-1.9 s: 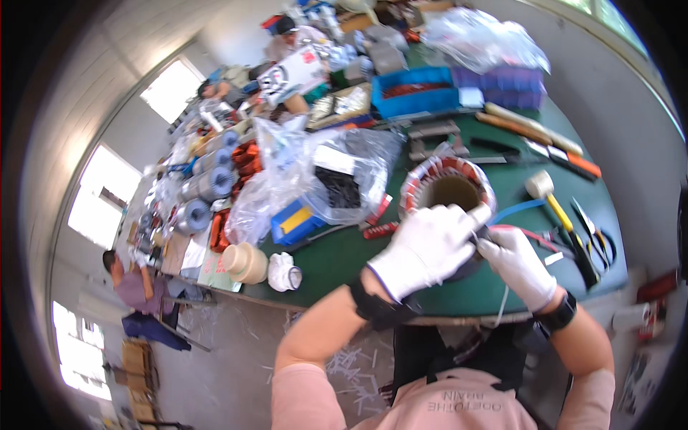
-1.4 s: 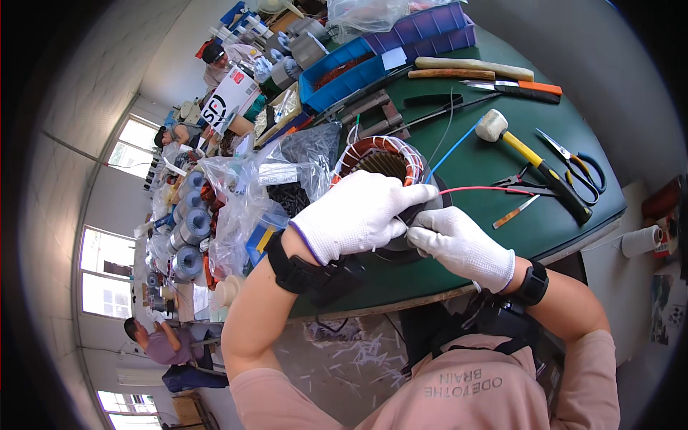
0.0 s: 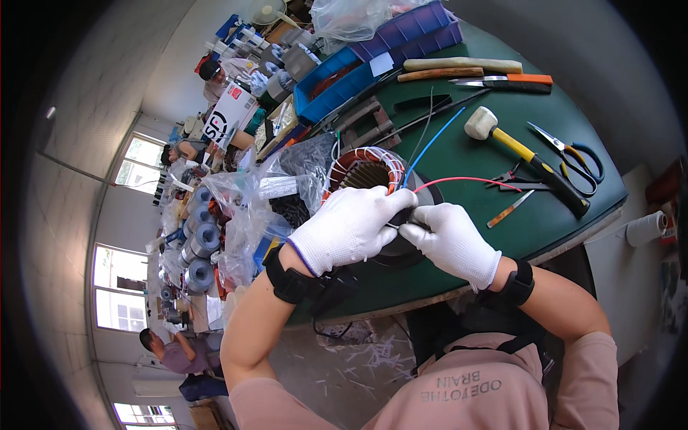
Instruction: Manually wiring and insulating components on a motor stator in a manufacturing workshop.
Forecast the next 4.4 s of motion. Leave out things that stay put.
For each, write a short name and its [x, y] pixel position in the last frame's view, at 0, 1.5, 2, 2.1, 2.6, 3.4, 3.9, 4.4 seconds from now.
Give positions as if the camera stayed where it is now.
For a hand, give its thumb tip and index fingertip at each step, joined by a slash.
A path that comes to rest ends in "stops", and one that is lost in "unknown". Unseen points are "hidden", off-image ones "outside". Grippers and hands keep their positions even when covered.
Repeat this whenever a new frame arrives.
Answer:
white lacing cord: [475, 288] [467, 272] [466, 272] [466, 272] [462, 285] [470, 278] stops
left hand: [388, 229]/[404, 202] [406, 233]/[410, 210] [409, 235]/[418, 212] [411, 234]/[418, 211] [414, 244]/[420, 210] [399, 234]/[387, 189] [391, 234]/[393, 192] [383, 232]/[390, 194]
right hand: [404, 226]/[413, 230] [411, 230]/[431, 247] [417, 230]/[435, 243] [418, 228]/[433, 241] [421, 236]/[436, 255] [408, 224]/[422, 238] [405, 227]/[417, 228] [404, 227]/[417, 229]

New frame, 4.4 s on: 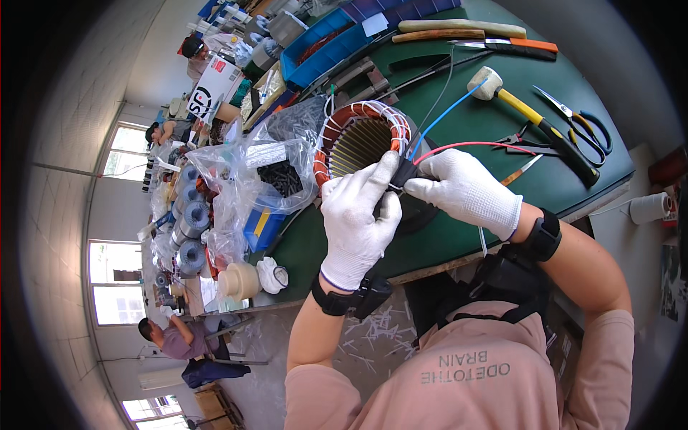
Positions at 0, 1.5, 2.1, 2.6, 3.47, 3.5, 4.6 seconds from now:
left hand: [384, 195]/[393, 152] [403, 194]/[394, 154] [383, 186]/[389, 156] [388, 197]/[404, 151] [407, 190]/[423, 162] [410, 189]/[424, 162] [422, 189]/[433, 160]
right hand: [408, 190]/[421, 192] [419, 192]/[427, 188] [417, 173]/[428, 178] [419, 184]/[426, 183] [423, 188]/[434, 191] [425, 187]/[437, 190] [435, 181]/[439, 187]

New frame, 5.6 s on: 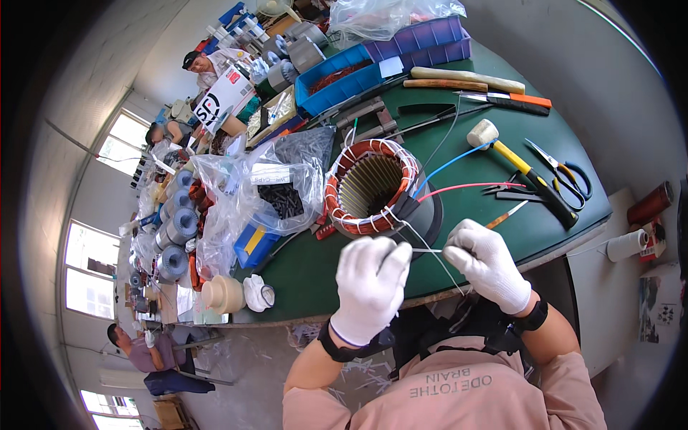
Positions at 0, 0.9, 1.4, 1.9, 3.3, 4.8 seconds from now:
motor stator with copper windings and lead wires: [381, 196] [366, 185] [377, 190] [382, 184] [380, 206] [380, 206]
white lacing cord: [435, 256] [434, 256] [429, 237] [490, 265] [482, 226] [471, 252]
left hand: [402, 259]/[403, 237] [402, 227]/[383, 188] [405, 222]/[385, 175] [405, 223]/[392, 178] [463, 296]/[464, 259] [414, 269]/[408, 257]
right hand: [445, 257]/[447, 253] [400, 196]/[374, 173] [450, 237]/[448, 222] [613, 362]/[614, 361] [545, 317]/[540, 322] [497, 248]/[491, 247]

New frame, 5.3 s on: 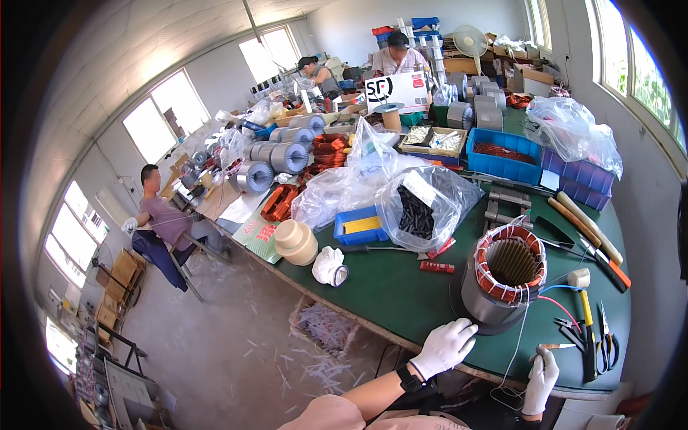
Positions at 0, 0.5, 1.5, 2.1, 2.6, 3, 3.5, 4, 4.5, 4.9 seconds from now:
white lacing cord: [514, 355] [517, 354] [516, 355] [523, 294] [523, 350] [523, 342] [516, 309] [505, 307] [526, 359] [501, 331]
left hand: [472, 340]/[474, 328] [473, 338]/[475, 326] [472, 344]/[475, 332] [503, 300]/[521, 282] [499, 296]/[515, 285] [508, 307]/[526, 278] [501, 307]/[526, 290] [508, 306]/[520, 278] [498, 302]/[520, 276] [499, 304]/[520, 307]
right hand: [539, 358]/[534, 351] [541, 356]/[537, 348] [537, 362]/[534, 354] [520, 306]/[528, 307] [535, 303]/[525, 311] [544, 308]/[531, 321] [499, 339]/[507, 341] [484, 354]/[494, 350] [578, 386]/[574, 388] [508, 334]/[496, 336]

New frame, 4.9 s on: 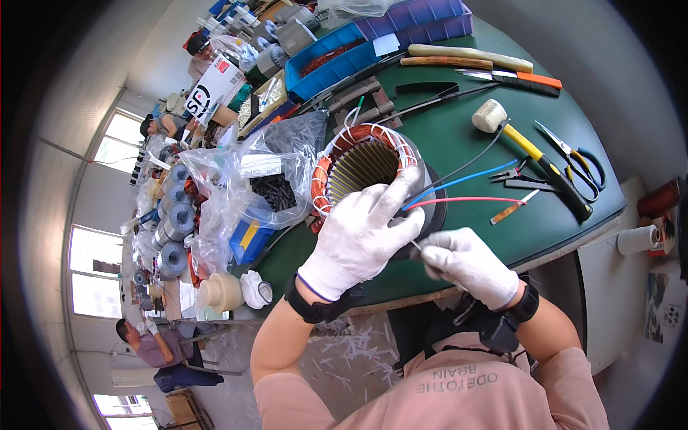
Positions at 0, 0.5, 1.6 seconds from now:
white lacing cord: [421, 249] [437, 257] [478, 268]
left hand: [392, 227]/[417, 214] [390, 233]/[407, 218] [394, 219]/[383, 141]
right hand: [429, 250]/[422, 256] [470, 228]/[452, 258] [426, 199]/[422, 168]

